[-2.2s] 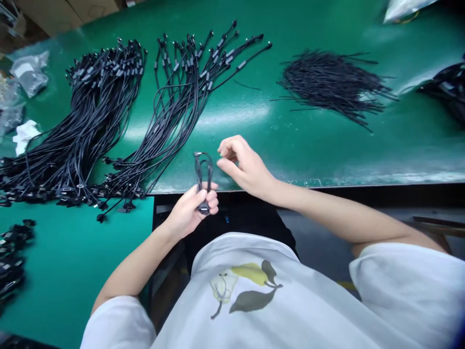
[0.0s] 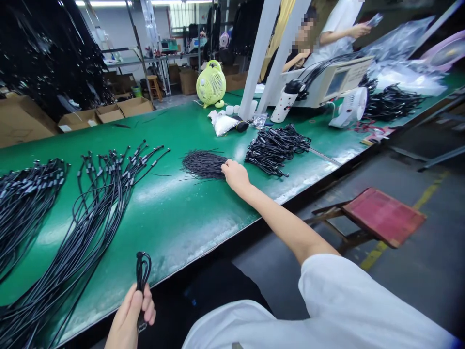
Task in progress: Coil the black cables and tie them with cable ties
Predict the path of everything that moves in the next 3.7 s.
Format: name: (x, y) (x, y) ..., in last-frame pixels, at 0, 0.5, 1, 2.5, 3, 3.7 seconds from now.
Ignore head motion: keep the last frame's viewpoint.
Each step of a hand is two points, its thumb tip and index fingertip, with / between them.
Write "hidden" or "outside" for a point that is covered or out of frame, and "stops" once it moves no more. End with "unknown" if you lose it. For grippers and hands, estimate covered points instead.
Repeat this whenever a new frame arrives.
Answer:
black cable: (142, 281) (144, 292) (152, 276) (160, 335) (153, 272) (123, 280)
black cable tie: hidden hidden (153, 294) hidden hidden (124, 289)
left hand: (146, 285)/(151, 294) (144, 296)/(151, 302) (149, 293)/(157, 275) (163, 313)/(160, 314) (148, 296)/(158, 280) (91, 337)/(144, 318)
right hand: (224, 170)/(224, 171) (226, 167)/(226, 169) (160, 298)/(160, 305) (176, 291)/(179, 289) (162, 291)/(165, 285) (130, 284)/(146, 289)

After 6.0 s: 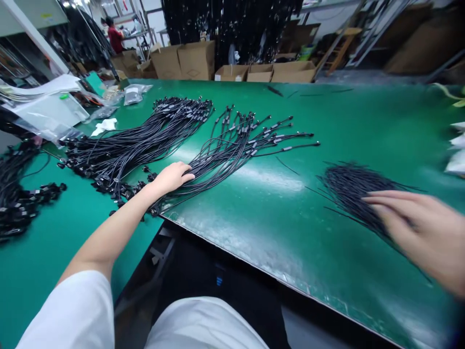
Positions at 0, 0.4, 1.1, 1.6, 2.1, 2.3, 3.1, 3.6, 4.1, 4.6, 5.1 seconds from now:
black cable: hidden (178, 191) (194, 239) (170, 200) (226, 255) (227, 254) (234, 304) (235, 286) (243, 276) (222, 233) (229, 233)
left hand: (193, 178)/(190, 173) (165, 195)/(169, 193) (178, 226)/(184, 230) (119, 203)/(136, 197) (220, 259)/(225, 266) (215, 241)/(223, 255) (237, 301)/(236, 320) (236, 284)/(225, 297) (232, 274)/(223, 284) (223, 234)/(219, 249) (225, 240)/(230, 238)
right hand: (351, 209)/(339, 202) (204, 188)/(198, 179) (219, 241)/(226, 245) (276, 224)/(263, 212) (233, 268)/(236, 258) (240, 230)/(236, 242) (246, 252)/(233, 261) (238, 288)/(236, 280) (280, 264)/(272, 259) (412, 193)/(407, 193) (252, 242)/(250, 245)

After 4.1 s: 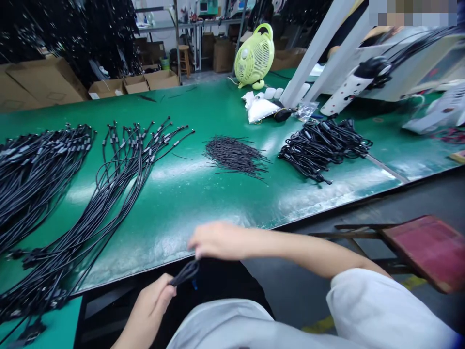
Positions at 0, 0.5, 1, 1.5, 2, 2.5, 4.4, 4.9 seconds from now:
black cable: (185, 274) (146, 255) (150, 251) (147, 276) (160, 294) (167, 261) hidden hidden
black cable tie: hidden hidden (167, 249) (143, 269) (155, 262) (167, 255) hidden hidden
left hand: (173, 282)/(173, 299) (145, 257)/(151, 272) (145, 263)/(157, 253) (153, 273)/(159, 279) (165, 284)/(164, 291) (165, 273)/(183, 266) (94, 283)/(94, 264) (95, 268)/(99, 267)
right hand: (197, 241)/(195, 241) (236, 147)/(236, 147) (175, 241)/(176, 244) (154, 285)/(149, 284) (169, 283)/(174, 280) unknown

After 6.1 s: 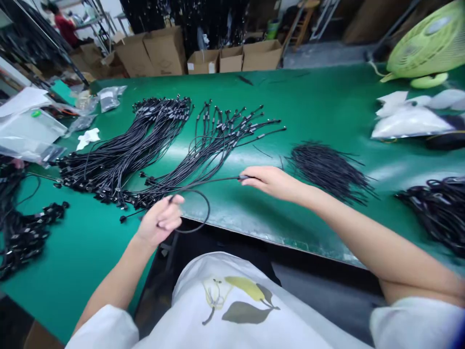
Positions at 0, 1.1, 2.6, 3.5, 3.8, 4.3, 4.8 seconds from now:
black cable: (196, 196) (232, 221) (259, 240) (251, 204) (260, 208) (232, 241) (247, 218)
left hand: (171, 197)/(182, 201) (234, 226)/(230, 233) (259, 241)/(250, 247) (255, 207)/(250, 219) (261, 211)/(264, 210) (251, 231)/(243, 233) (242, 240)/(247, 233)
right hand: (240, 182)/(238, 184) (237, 196)/(227, 202) (260, 245)/(263, 241) (331, 158)/(325, 159) (264, 222)/(260, 225) (249, 236)/(242, 232) (247, 228)/(247, 231)

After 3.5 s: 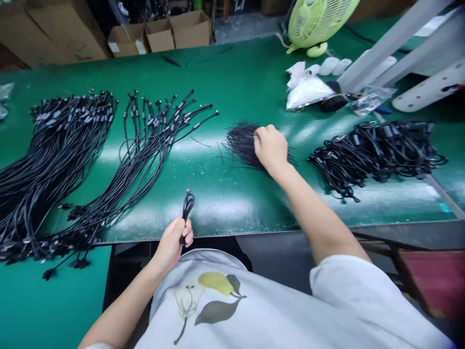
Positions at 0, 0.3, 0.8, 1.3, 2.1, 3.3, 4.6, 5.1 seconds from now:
black cable: (186, 213) (197, 214) (172, 262) (186, 229) (161, 242) (188, 221) (225, 210) hidden
black cable tie: hidden (190, 217) hidden hidden (161, 237) hidden hidden hidden
left hand: (188, 218)/(189, 228) (196, 218)/(203, 213) (187, 246)/(184, 248) (183, 256)/(188, 245) (146, 221)/(177, 230) (192, 222)/(198, 229) (222, 227)/(222, 230) (154, 228)/(155, 218)
right hand: (252, 141)/(249, 142) (204, 227)/(202, 229) (186, 252)/(183, 246) (186, 241)/(191, 241) (172, 240)/(176, 244) (195, 215)/(191, 211) (228, 198)/(219, 208) unknown

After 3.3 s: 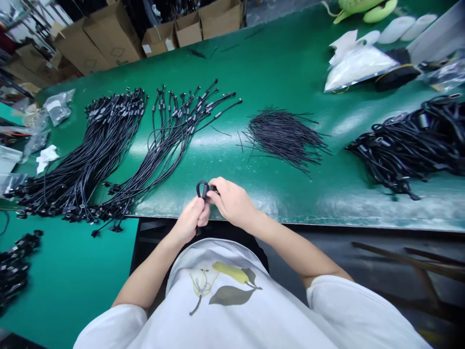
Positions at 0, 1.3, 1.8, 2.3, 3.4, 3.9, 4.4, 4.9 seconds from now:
black cable: (203, 197) (241, 194) hidden hidden hidden hidden hidden hidden
black cable: hidden hidden hidden (157, 164) (93, 153) (162, 213) (151, 195) (130, 181)
left hand: (206, 197)/(211, 206) (236, 208)/(236, 213) (173, 203)/(175, 196) (132, 190)/(135, 188) (76, 237)/(90, 241) (156, 224)/(166, 226) (114, 195)/(128, 197) (98, 200)/(107, 186)
right hand: (209, 190)/(206, 189) (244, 181)/(235, 191) unknown

